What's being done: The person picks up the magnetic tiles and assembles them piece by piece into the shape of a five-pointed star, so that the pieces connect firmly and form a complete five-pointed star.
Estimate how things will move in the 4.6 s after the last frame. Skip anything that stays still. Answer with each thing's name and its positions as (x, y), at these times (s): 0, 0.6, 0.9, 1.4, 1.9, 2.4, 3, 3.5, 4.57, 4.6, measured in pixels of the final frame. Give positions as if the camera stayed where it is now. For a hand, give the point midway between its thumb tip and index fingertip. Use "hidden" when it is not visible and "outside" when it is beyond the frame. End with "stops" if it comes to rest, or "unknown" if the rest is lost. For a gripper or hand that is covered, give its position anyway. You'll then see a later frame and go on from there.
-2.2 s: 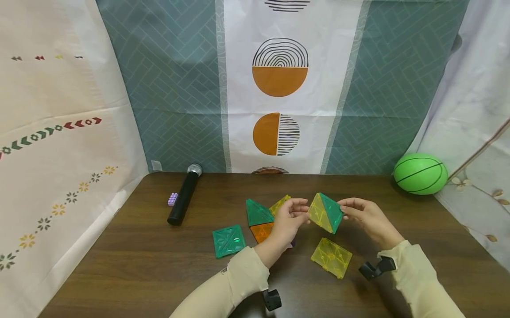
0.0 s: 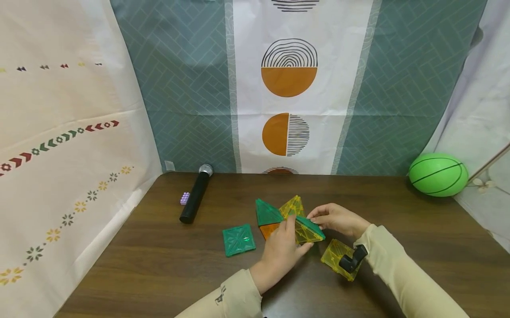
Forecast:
green and yellow magnetic tile piece: (308, 230) (316, 234) (318, 232) (315, 227) (316, 227) (300, 224) stops
left hand: (301, 231) (307, 237) (308, 235) (306, 230) (308, 231) (324, 244) (336, 258) (339, 264) (343, 261) (343, 261)
right hand: (307, 221) (305, 225) (304, 221) (302, 217) (307, 213) (322, 211) (337, 225) (350, 246) (350, 254) (350, 254)

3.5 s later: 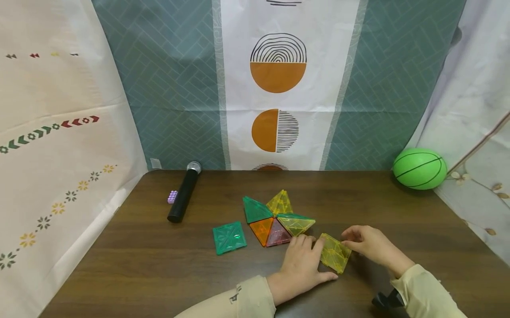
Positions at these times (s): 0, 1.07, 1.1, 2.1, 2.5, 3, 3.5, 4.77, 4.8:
yellow magnetic tile piece: (335, 253) (332, 251) (333, 251) (320, 229) (308, 228) (288, 236) (282, 238) stops
left hand: (329, 258) (333, 255) (333, 255) (317, 234) (305, 234) (288, 240) (283, 241) stops
right hand: (340, 241) (339, 248) (339, 248) (331, 221) (319, 220) (302, 228) (296, 233) (290, 238) (290, 239)

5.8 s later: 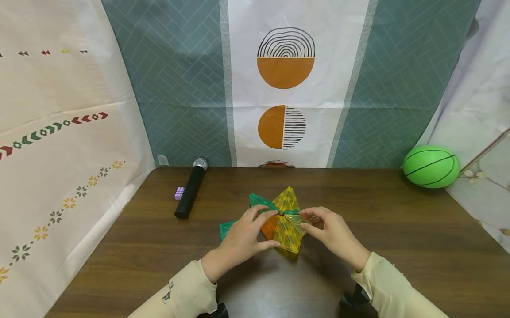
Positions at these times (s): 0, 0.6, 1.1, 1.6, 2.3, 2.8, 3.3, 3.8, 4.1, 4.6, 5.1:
green magnetic tile piece: (226, 230) (226, 230) (226, 230) (234, 236) (234, 236) (235, 225) (239, 214) (248, 214) (251, 215) (254, 216) (256, 221)
left hand: (277, 229) (253, 221) (238, 228) (232, 235) (231, 237) (231, 227) (234, 216) (231, 210) (235, 214) (240, 218) (243, 226)
right hand: (298, 222) (272, 213) (249, 220) (243, 234) (239, 236) (244, 217) (248, 200) (254, 196) (253, 195) (253, 196) (250, 202)

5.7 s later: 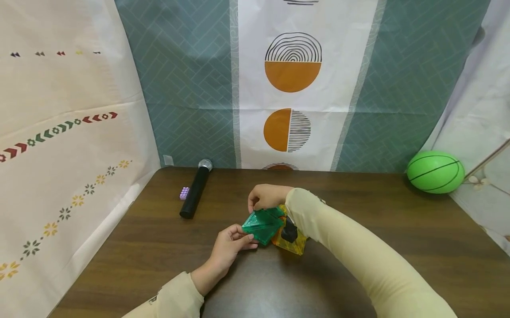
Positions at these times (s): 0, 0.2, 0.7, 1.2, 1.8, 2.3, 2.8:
left hand: (250, 238) (250, 239) (252, 237) (252, 237) (253, 238) (244, 230) (243, 225)
right hand: (251, 212) (249, 214) (248, 218) (246, 223) (246, 226) (250, 219) (259, 210)

